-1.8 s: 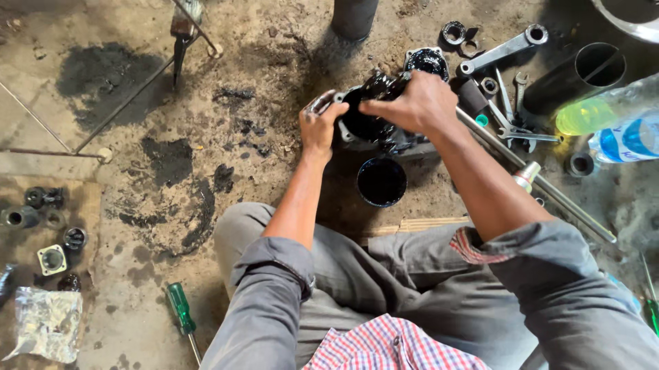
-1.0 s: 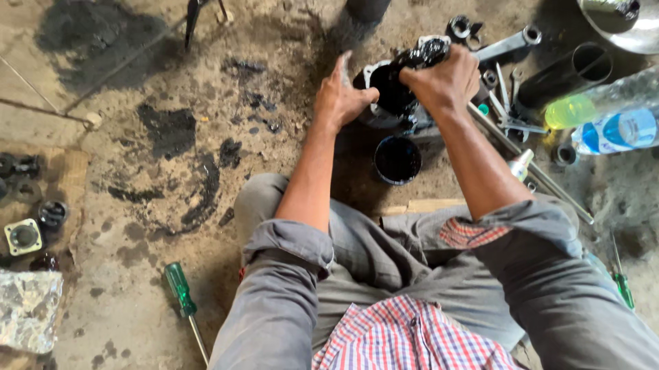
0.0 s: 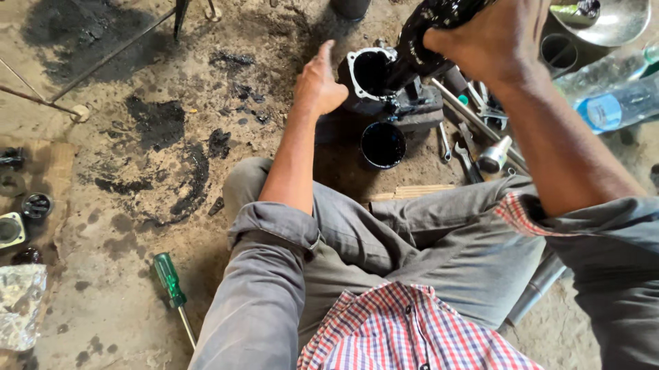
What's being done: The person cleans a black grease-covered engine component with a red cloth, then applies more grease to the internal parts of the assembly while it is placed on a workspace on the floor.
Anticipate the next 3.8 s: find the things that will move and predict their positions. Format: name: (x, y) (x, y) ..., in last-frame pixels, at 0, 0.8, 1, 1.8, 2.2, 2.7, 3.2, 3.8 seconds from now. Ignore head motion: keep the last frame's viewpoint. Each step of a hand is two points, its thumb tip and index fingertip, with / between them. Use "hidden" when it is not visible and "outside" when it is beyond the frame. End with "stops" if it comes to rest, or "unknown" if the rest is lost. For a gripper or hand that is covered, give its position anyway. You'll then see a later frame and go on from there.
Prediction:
black grease-covered gear shaft: (427, 36) (427, 96) (431, 97) (414, 91) (423, 90) (422, 87) (421, 92) (421, 94)
left hand: (334, 92)/(325, 39) (355, 117)/(358, 103) (357, 124)/(362, 113) (389, 127)/(384, 99) (410, 148)/(393, 92) (385, 149)/(377, 95) (404, 168)/(383, 111) (383, 156)/(392, 102)
right hand: (436, 35)/outside (418, 116)/(438, 92) (423, 114)/(444, 82) (416, 85)/(443, 62) (419, 84)/(441, 75) (425, 85)/(441, 75) (422, 92)/(440, 73) (421, 93)/(443, 72)

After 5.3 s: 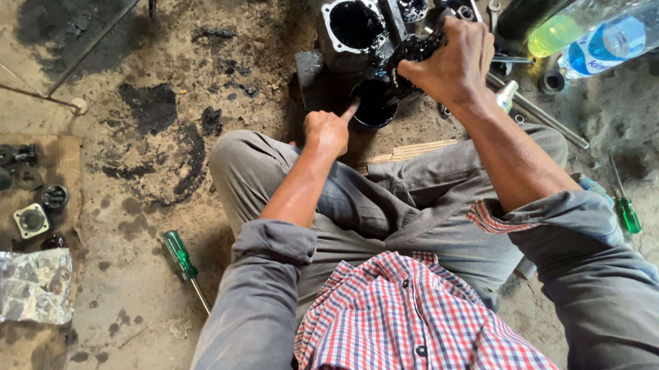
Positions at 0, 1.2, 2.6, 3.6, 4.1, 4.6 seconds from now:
black grease-covered gear shaft: (417, 57) (418, 57) (414, 59) (428, 62) (434, 57) (437, 59)
left hand: (333, 140)/(356, 100) (401, 138)/(370, 77) (386, 141)/(380, 75) (345, 143)/(364, 114) (358, 146)/(375, 95) (333, 131)/(352, 98)
right hand: (412, 58)/(431, 41) (411, 61)/(438, 58) (412, 61)/(424, 41) (421, 58)/(445, 57) (425, 63)/(453, 61) (429, 59)/(456, 62)

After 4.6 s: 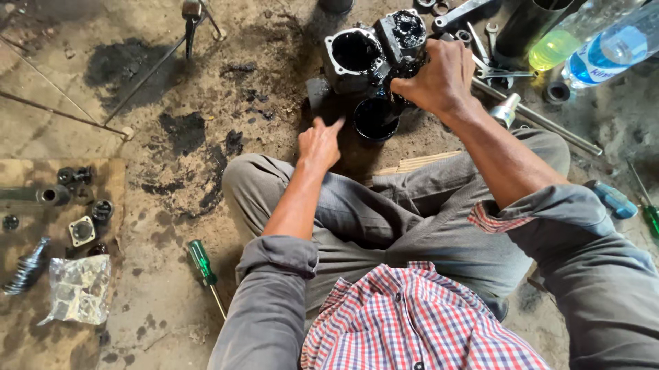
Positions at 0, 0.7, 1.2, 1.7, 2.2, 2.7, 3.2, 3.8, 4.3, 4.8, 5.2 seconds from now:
black grease-covered gear shaft: (410, 72) (411, 68) (398, 73) (380, 87) (375, 82) (381, 70) (384, 81) (384, 78) (348, 82) (357, 78) (351, 74)
left hand: (329, 144)/(345, 113) (357, 142)/(360, 128) (355, 122)/(354, 94) (387, 114)/(368, 62) (377, 105)/(374, 60) (376, 102)/(374, 63) (378, 115)/(367, 75) (362, 100)/(358, 65) (349, 90)/(321, 75) (361, 86)/(328, 72) (358, 87)/(332, 71)
right hand: (403, 73)/(427, 73) (403, 69)/(424, 68) (396, 83)/(419, 47) (404, 100)/(406, 71) (388, 103)/(385, 68) (381, 89)/(388, 45) (391, 103)/(393, 42) (399, 100)/(394, 35) (371, 150)/(388, 104) (344, 163)/(367, 110) (348, 167)/(358, 121)

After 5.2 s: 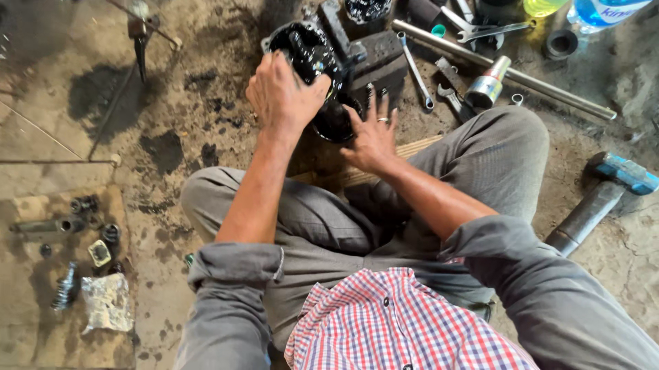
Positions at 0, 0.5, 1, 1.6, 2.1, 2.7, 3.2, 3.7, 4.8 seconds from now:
black grease-covered gear shaft: (311, 64) (312, 60) (310, 61) (303, 61) (294, 72) (299, 70) (303, 77) (301, 81) (292, 94)
left hand: (322, 77)/(289, 65) (315, 76)/(285, 58) (315, 80)/(284, 58) (309, 75)/(277, 56) (282, 79)/(262, 66) (286, 71)/(267, 44) (287, 80)/(275, 60) (291, 84)/(266, 80) (293, 98)/(271, 93)
right hand: (341, 156)/(344, 103) (373, 134)/(353, 121) (373, 150)/(353, 108) (326, 129)/(337, 96) (334, 114)/(341, 89) (336, 114)/(345, 90) (336, 119)/(345, 92) (359, 141)/(352, 84) (315, 158)/(318, 101)

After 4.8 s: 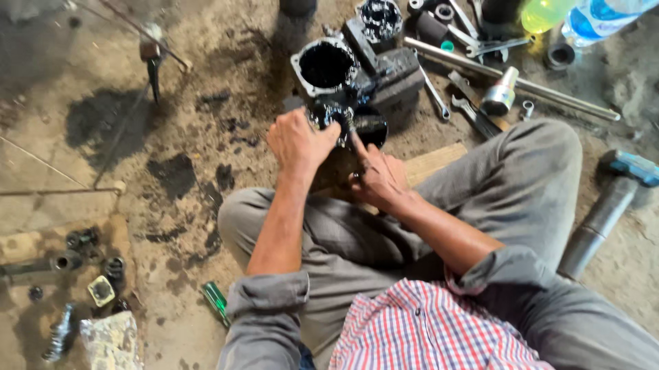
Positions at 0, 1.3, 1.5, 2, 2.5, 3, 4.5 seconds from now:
black grease-covered gear shaft: (332, 119) (333, 125) (332, 126) (319, 125) (313, 120) stops
left hand: (334, 122)/(311, 120) (335, 133)/(315, 130) (330, 131)/(314, 133) (308, 126)/(297, 129) (309, 123)/(291, 127) stops
right hand: (353, 177)/(353, 123) (340, 176)/(363, 125) (349, 174)/(367, 125) (372, 158)/(372, 117) (399, 149)/(373, 125) (399, 136)/(387, 117) (410, 136)/(376, 116)

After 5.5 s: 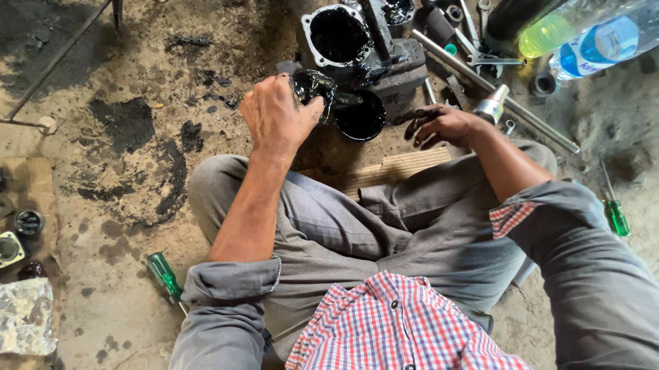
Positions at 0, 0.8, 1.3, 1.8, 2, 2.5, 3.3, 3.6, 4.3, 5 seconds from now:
black grease-covered gear shaft: (316, 94) (321, 96) (318, 94) (321, 93) (322, 93) (331, 94) (331, 99) (328, 101) (320, 96) (321, 95)
left hand: (316, 98)/(295, 80) (320, 99)/(297, 89) (316, 100)/(295, 94) (321, 93)/(302, 84) (321, 92)/(305, 77) (329, 98)/(313, 88) (328, 103)/(308, 100) (330, 103)/(306, 96) (323, 99)/(299, 96) (324, 100)/(300, 89)
right hand: (416, 135)/(402, 126) (382, 120)/(398, 89) (397, 148)/(386, 113) (402, 137)/(399, 124) (420, 140)/(423, 135) (367, 142)/(348, 102) (346, 152)/(336, 151) (380, 147)/(370, 119) (395, 133)/(369, 114) (380, 105)/(395, 93)

